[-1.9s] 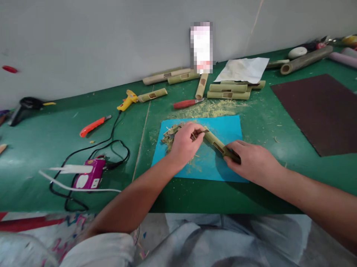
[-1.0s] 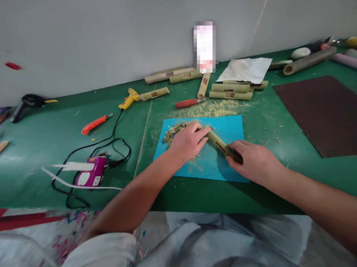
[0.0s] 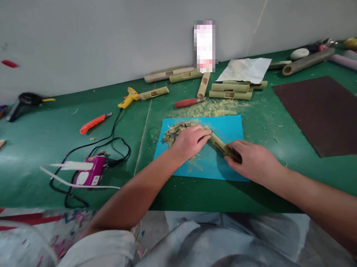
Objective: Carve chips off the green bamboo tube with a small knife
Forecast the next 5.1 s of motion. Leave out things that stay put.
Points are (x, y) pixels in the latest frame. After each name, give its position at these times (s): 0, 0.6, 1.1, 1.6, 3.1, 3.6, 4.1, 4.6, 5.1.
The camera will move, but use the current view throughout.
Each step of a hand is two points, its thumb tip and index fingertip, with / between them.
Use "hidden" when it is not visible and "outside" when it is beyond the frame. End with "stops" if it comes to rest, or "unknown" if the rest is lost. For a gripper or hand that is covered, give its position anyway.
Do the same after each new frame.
small dark carving tool: (203, 137) (204, 129) (204, 128) (204, 127) hidden (200, 136) hidden hidden hidden
left hand: (210, 137)/(212, 133) (209, 135)/(209, 135) (209, 135)/(208, 134) (209, 136)/(208, 136) (205, 137)/(207, 134) (203, 134)/(206, 130) (206, 136)/(207, 135) (211, 140)/(212, 138) (209, 137)/(212, 136)

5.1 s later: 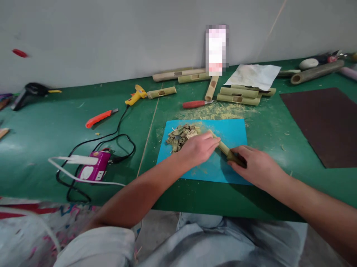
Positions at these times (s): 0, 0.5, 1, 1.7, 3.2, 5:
left hand: (216, 140)/(218, 138) (210, 134)/(210, 133) (215, 139)/(215, 139) (214, 139)/(213, 138) (215, 144)/(216, 144) unknown

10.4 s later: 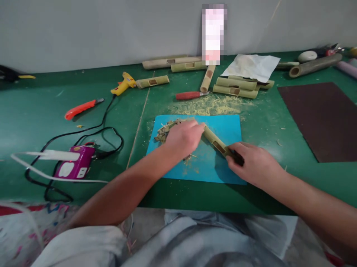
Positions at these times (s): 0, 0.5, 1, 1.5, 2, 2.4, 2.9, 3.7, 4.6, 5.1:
left hand: (207, 136)/(207, 136) (208, 137)/(209, 135) (207, 136)/(208, 134) (207, 137)/(209, 135) (207, 137)/(208, 134) (207, 137)/(209, 134) (206, 136)/(208, 133) (206, 136)/(208, 133) (204, 134)/(206, 128) (208, 137)/(210, 134)

